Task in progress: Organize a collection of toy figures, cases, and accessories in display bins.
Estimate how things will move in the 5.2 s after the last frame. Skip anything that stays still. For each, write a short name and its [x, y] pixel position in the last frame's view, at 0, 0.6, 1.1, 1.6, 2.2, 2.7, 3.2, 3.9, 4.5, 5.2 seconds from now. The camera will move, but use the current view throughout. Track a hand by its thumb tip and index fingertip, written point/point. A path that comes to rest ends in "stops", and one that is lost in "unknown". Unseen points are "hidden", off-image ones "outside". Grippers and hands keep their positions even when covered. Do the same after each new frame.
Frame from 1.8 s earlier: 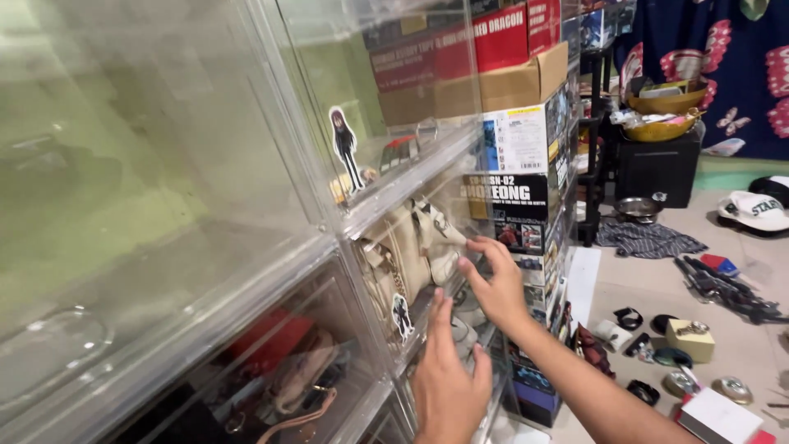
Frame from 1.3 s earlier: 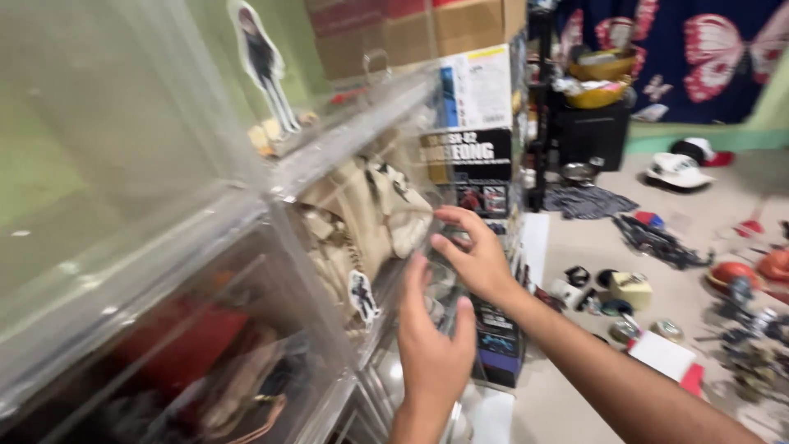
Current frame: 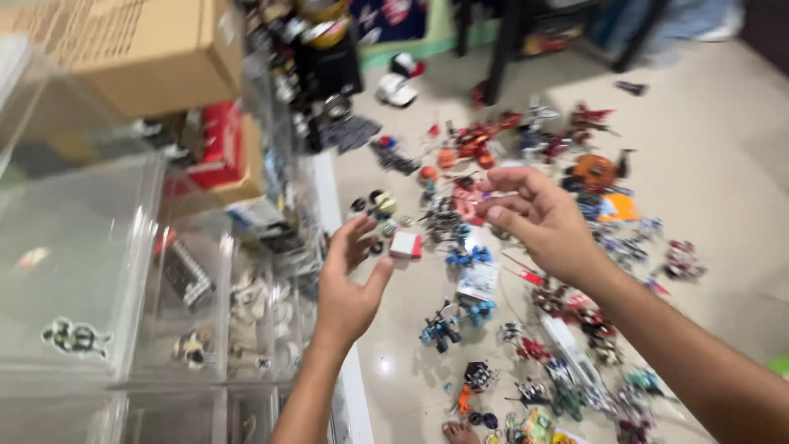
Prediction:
left hand: [390, 261]/[365, 217] outside/[563, 416] outside outside outside outside outside outside outside outside
right hand: [497, 211]/[493, 180] outside outside outside outside outside outside outside outside outside

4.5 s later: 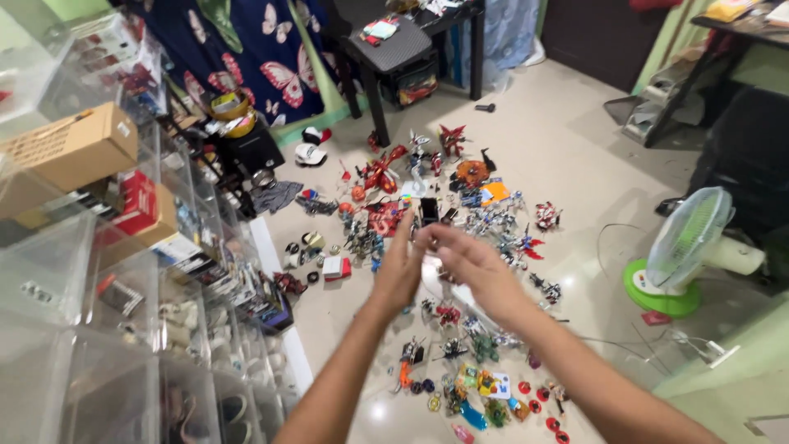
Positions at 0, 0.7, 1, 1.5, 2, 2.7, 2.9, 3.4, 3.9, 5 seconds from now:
orange-hatted figure on yellow base: [486, 382] [486, 382] [486, 382] [486, 382] [486, 382] [486, 382] [486, 382] [486, 382] [486, 382] [466, 372]
white tin with colorful characters: [498, 386] [498, 386] [498, 386] [498, 386] [498, 386] [498, 386] [498, 386] [498, 386] [498, 386] [472, 373]
left hand: [423, 232]/[409, 201] [304, 264]/[297, 243] [279, 283]/[277, 261] [303, 290]/[308, 268] [349, 283]/[351, 263] [413, 292]/[415, 278] [420, 288]/[423, 275] [427, 279]/[427, 268] [446, 303]/[441, 296] [467, 372]/[462, 362]
right hand: [465, 231]/[438, 221] [454, 248]/[447, 233] [410, 280]/[411, 266] [429, 326]/[435, 308] [483, 315]/[486, 298] [515, 323]/[519, 310] [521, 309]/[526, 298] [510, 296]/[514, 285] [504, 310]/[503, 301] [478, 384]/[475, 362]

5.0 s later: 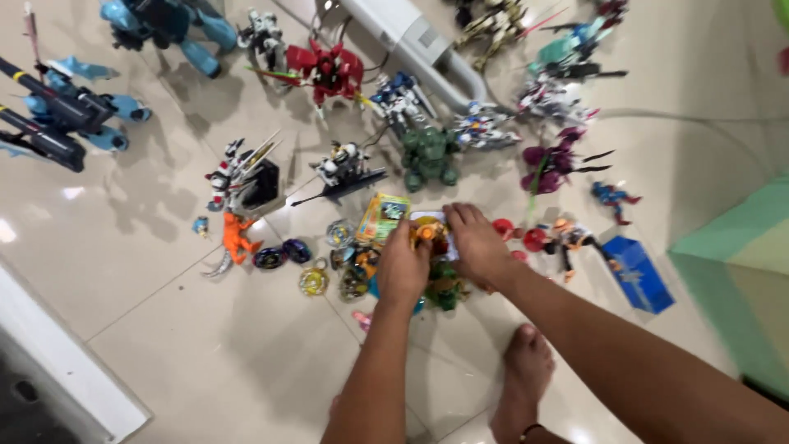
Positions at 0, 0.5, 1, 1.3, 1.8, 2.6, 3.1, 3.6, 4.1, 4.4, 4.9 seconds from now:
orange-hatted figure on yellow base: [425, 236] [395, 245] hidden hidden hidden hidden hidden hidden hidden hidden hidden
white tin with colorful characters: [440, 234] [499, 234] hidden hidden hidden hidden hidden hidden hidden hidden hidden
left hand: [429, 245]/[413, 220] [413, 256]/[386, 227] unknown
right hand: [456, 263]/[448, 210] [516, 309]/[534, 180] unknown

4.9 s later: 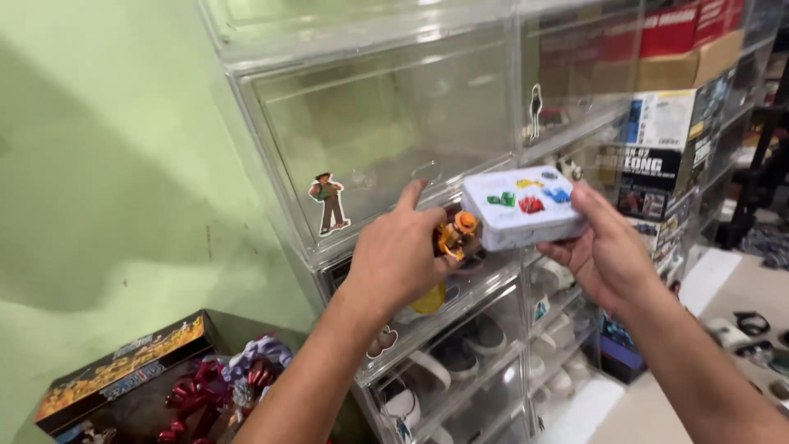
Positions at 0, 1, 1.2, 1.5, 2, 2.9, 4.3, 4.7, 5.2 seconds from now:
orange-hatted figure on yellow base: [451, 247] [504, 345] [411, 298] [281, 254] [284, 233] [286, 229] [282, 273] [283, 277] [279, 264]
white tin with colorful characters: [524, 207] [543, 174] [546, 146] [504, 145] [447, 180] [376, 187] [294, 201] [290, 202] [292, 185]
clear bin door with green-vested character sticker: [388, 142] [400, 129] [418, 124] [432, 121] [438, 125] [441, 130] [388, 129] [405, 136] [421, 119]
left hand: [451, 262]/[442, 224] [499, 310]/[482, 268] [429, 297]/[406, 272] [340, 239]/[316, 181] [320, 236]/[301, 150] [323, 234]/[307, 155] [308, 293]/[290, 227] [308, 303]/[297, 238] [313, 283]/[300, 220]
right hand: [583, 189]/[556, 177] [604, 161]/[578, 152] [619, 130]/[579, 134] [572, 118]/[532, 128] [517, 166]/[479, 166] [381, 176]/[390, 168] [320, 195]/[289, 173] [312, 197]/[296, 188] [308, 181]/[300, 153]

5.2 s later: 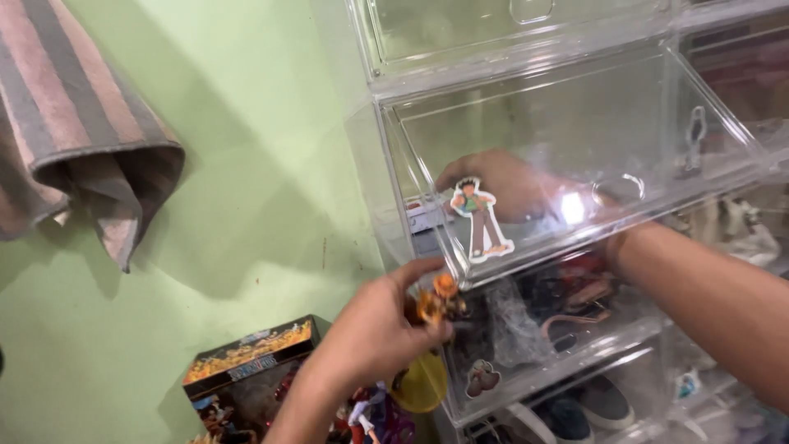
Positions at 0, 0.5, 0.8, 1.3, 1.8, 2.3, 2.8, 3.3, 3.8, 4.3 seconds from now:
orange-hatted figure on yellow base: [432, 317] [514, 255] [530, 240] [514, 184] [451, 172] [405, 172] [405, 176] [405, 176] [405, 176] hidden
clear bin door with green-vested character sticker: [573, 160] [639, 148] [628, 157] [608, 158] [596, 162] [583, 162] [579, 170] [590, 176] [604, 169] [577, 179]
left hand: [448, 334]/[438, 260] [538, 236]/[516, 202] [555, 204]/[541, 180] [520, 197]/[518, 208] [512, 281]/[498, 250] [491, 273]/[487, 250] [488, 281]/[483, 253] [497, 287]/[495, 265] [507, 297]/[505, 274] [593, 438]/[607, 424]
right hand: [448, 218]/[441, 187] [557, 199]/[524, 172] [553, 236]/[532, 194] [533, 218]/[536, 212] [447, 187]/[453, 181] [435, 191]/[443, 176] [449, 194]/[452, 170] [517, 188]/[505, 185] [542, 210]/[546, 198] [656, 361]/[673, 294]

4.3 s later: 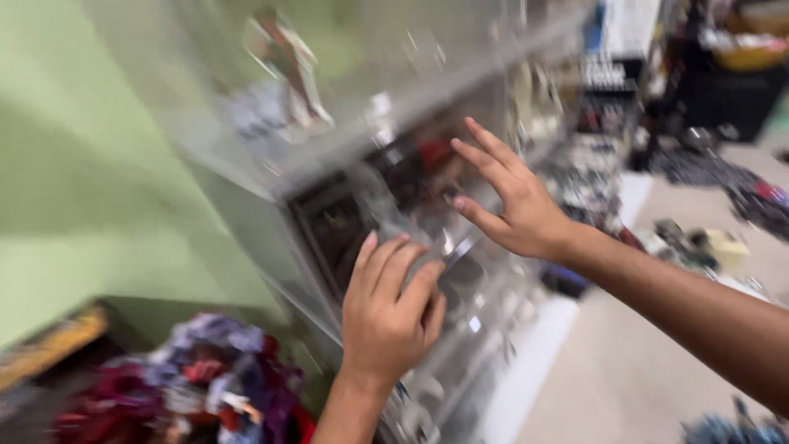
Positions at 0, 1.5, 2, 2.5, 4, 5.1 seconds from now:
left hand: [429, 286]/[434, 267] outside outside outside outside outside
right hand: [459, 208]/[458, 146] outside outside outside outside outside

